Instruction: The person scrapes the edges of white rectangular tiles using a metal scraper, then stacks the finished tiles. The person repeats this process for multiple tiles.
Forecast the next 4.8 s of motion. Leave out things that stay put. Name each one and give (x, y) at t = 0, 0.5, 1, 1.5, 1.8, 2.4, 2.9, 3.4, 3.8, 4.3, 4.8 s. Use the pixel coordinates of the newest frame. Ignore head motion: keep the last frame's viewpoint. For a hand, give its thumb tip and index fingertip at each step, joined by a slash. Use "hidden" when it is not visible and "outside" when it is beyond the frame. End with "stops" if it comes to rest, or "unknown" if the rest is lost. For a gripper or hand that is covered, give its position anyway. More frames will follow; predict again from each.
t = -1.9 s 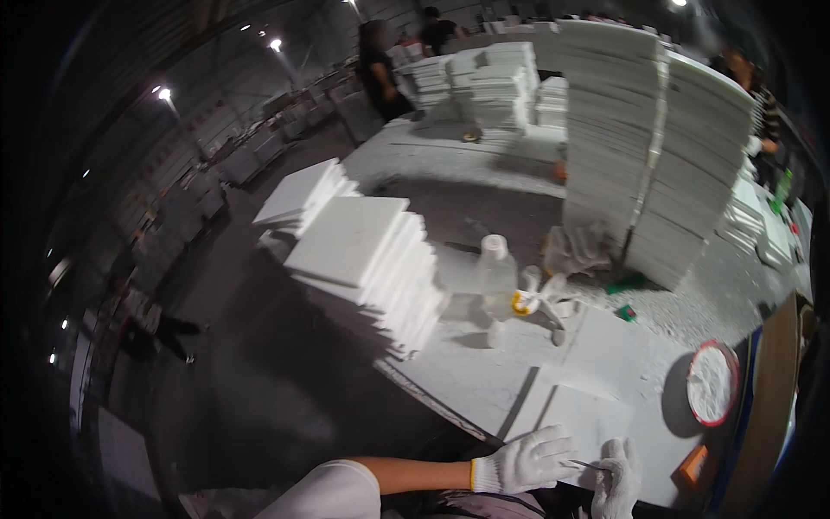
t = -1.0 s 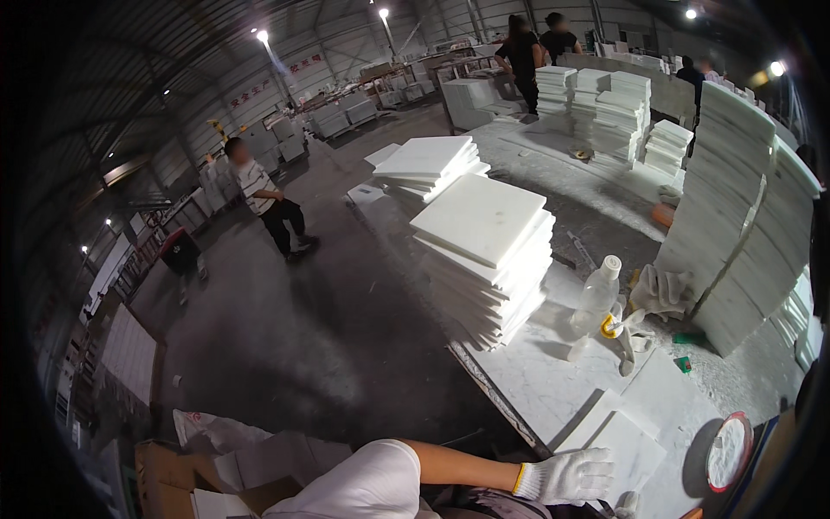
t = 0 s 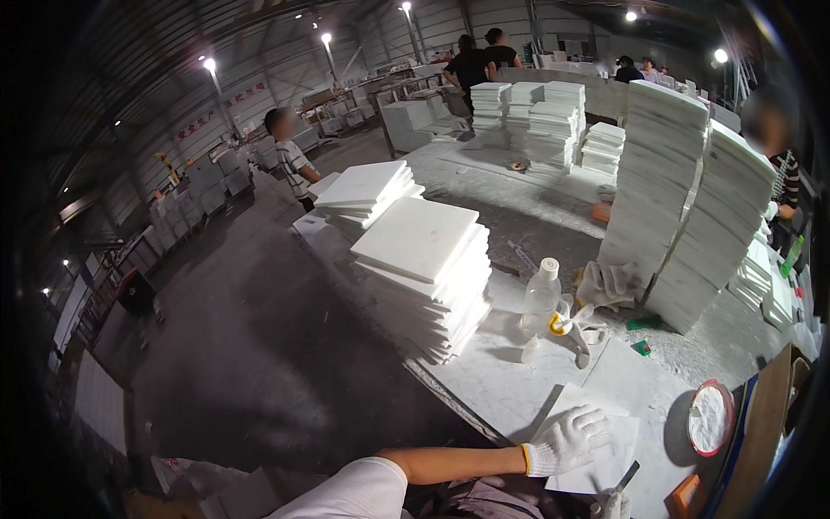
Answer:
white marble tile: (594, 449) (595, 449) (597, 443) (636, 461) (624, 454) (631, 451) stops
metal scraper blade: (628, 476) (626, 469) (618, 467) (679, 483) (696, 451) (685, 435) (677, 455) (670, 458) (669, 457) (668, 458) (694, 448)
left hand: (590, 459)/(607, 437) (609, 444)/(626, 399) (623, 409)/(618, 397) (648, 415)/(642, 424) (641, 410)/(634, 418) (647, 407)/(640, 413) stops
right hand: (617, 485)/(604, 488) (622, 481)/(614, 486) (620, 476)/(621, 476) (678, 493)/(680, 486) (697, 475)/(705, 465) (696, 446)/(699, 439) (691, 472)/(690, 465) (682, 476)/(683, 468) (680, 475)/(684, 466) (679, 476)/(684, 467) (694, 470)/(702, 461)

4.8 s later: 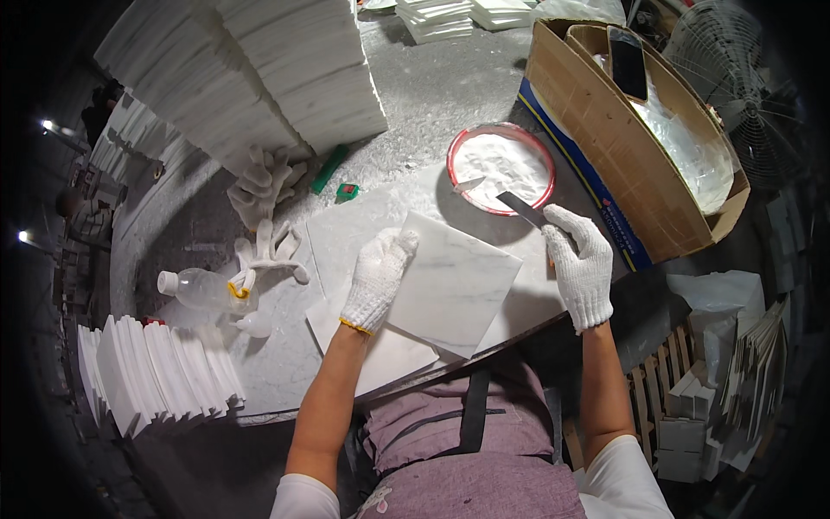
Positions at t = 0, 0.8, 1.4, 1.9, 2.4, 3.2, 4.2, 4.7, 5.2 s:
white marble tile: (453, 285) (450, 286) (442, 301) (431, 313) (442, 308) stops
metal scraper blade: (521, 209) (494, 243) (526, 193) (511, 215) stops
small squeeze bottle of glue: (255, 324) (255, 324) (255, 324) (255, 324) (255, 324) (255, 324) (284, 316) (485, 287) (529, 288)
left hand: (411, 238)/(414, 242) (412, 238)/(414, 244) (405, 253)/(407, 270) (397, 262)/(400, 264) (414, 275)/(415, 273) (418, 280)/(418, 276) (420, 265)/(417, 259) (408, 253)/(411, 264) (408, 252)/(410, 269)
right hand: (545, 235)/(546, 217) (527, 257)/(525, 239) (542, 202)/(542, 189) (368, 295)/(351, 265) (293, 312)/(272, 293) (287, 323)/(279, 309) (282, 338)/(281, 283) (505, 273)/(500, 235) (556, 263)/(545, 237)

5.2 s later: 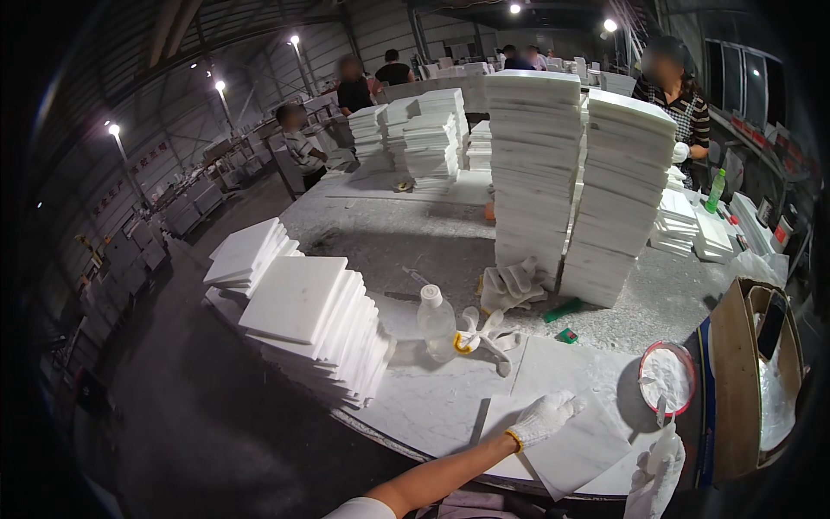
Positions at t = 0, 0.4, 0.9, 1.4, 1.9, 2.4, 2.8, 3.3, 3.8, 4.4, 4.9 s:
small squeeze bottle of glue: (645, 459) (643, 460) (643, 464) (642, 464) (639, 475) (635, 472) (635, 474) (635, 478) (636, 481) (631, 468) (630, 458)
right hand: (672, 448)/(670, 433) (667, 454)/(665, 432) (670, 457)/(668, 432) (664, 456)/(666, 438) (668, 461)/(667, 438) (658, 459)/(658, 441) (656, 459)/(665, 438) (662, 457)/(665, 438) (662, 465)/(667, 444) (641, 470)/(642, 453) (639, 459)/(638, 447)

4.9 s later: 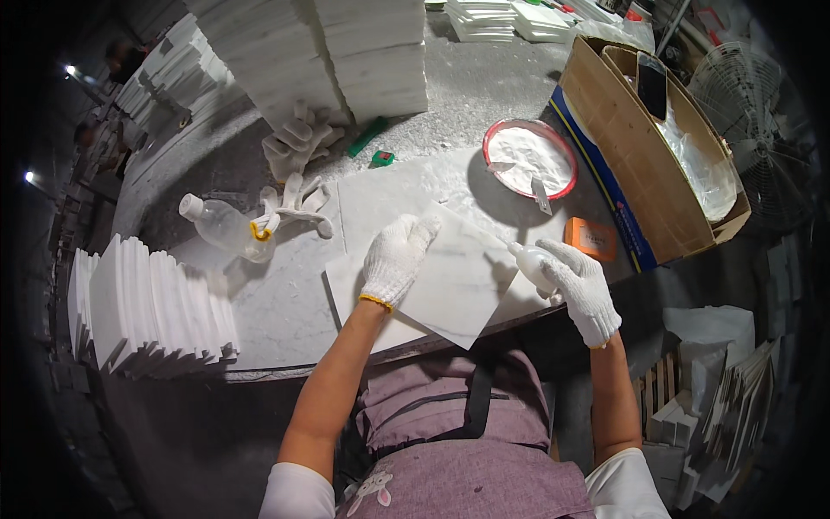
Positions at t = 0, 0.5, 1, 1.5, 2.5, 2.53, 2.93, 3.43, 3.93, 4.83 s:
white marble tile: (455, 279) (455, 277) (456, 277) (455, 277) (456, 278) (456, 278) (451, 280) (461, 281) (473, 277) (471, 274)
small squeeze bottle of glue: (534, 266) (527, 257) (525, 255) (524, 255) (524, 254) (525, 254) (531, 252) (506, 214) (378, 201) (372, 203)
left hand: (434, 222)/(422, 237) (436, 222)/(425, 234) (436, 223)/(425, 232) (437, 223)/(425, 232) (435, 223)/(425, 234) (434, 223)/(424, 235) (434, 227)/(425, 237) (452, 226)/(442, 233) (448, 223)/(435, 231) (436, 246)/(430, 232)
right hand: (545, 264)/(538, 249) (536, 252)/(531, 239) (533, 250)/(528, 237) (534, 249)/(529, 235) (533, 247)/(529, 234) (533, 247)/(529, 234) (543, 244)/(533, 232) (513, 216)/(499, 197) (381, 206)/(380, 186) (392, 180)/(383, 138)

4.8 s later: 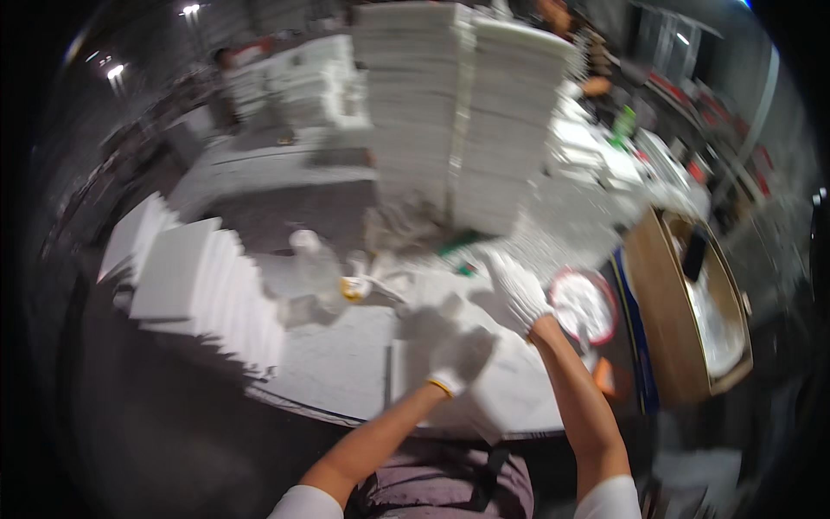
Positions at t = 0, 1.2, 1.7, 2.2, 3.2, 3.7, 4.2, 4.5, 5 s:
white marble tile: (502, 385) (495, 386) (496, 386) (495, 387) (534, 333) (538, 329) (540, 291) (550, 294) (479, 383)
metal scraper blade: (585, 340) (582, 326) (590, 333) (581, 331) (608, 322) (611, 319) (639, 336) (632, 341) (607, 374)
left hand: (480, 354)/(478, 340) (488, 338)/(477, 343) (487, 337)/(478, 343) (488, 338)/(475, 346) (551, 286)/(525, 294) (559, 283)/(528, 292) (605, 245)/(605, 246) (603, 249)/(598, 252) (508, 340)/(482, 346)
right hand: (474, 293)/(478, 255) (577, 344)/(589, 327) (603, 348)/(607, 337) (594, 339)/(592, 330) (619, 337)/(618, 326) (621, 334)/(623, 321) (637, 362)/(637, 344) (624, 361)/(619, 347) (601, 381)/(595, 360)

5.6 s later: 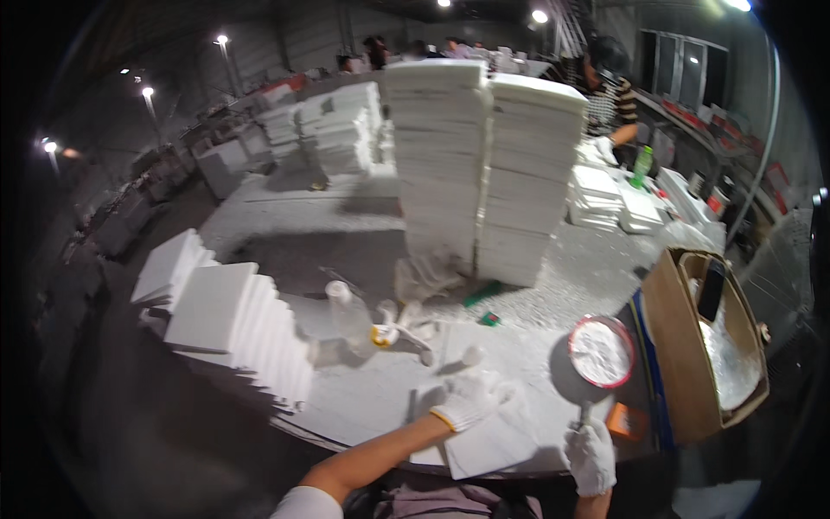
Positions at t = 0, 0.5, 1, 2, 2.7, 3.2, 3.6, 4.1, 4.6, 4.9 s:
metal scraper blade: (585, 415) (571, 407) (523, 418) (533, 428) (579, 418) (516, 400) (512, 405) stops
left hand: (508, 395)/(495, 391) (547, 418)/(542, 396) (539, 436)/(539, 429) (522, 426)/(521, 421) (510, 471)/(514, 436) (495, 477)/(510, 456) (494, 472)/(507, 456) stops
right hand: (586, 426)/(582, 420) (575, 429)/(572, 416) (543, 443)/(542, 431) (537, 445)/(535, 435) (584, 442)/(584, 429) (541, 411)/(538, 399) (535, 415)/(529, 402) (535, 414)/(528, 400) (537, 427)/(532, 412) (537, 423)/(529, 408)

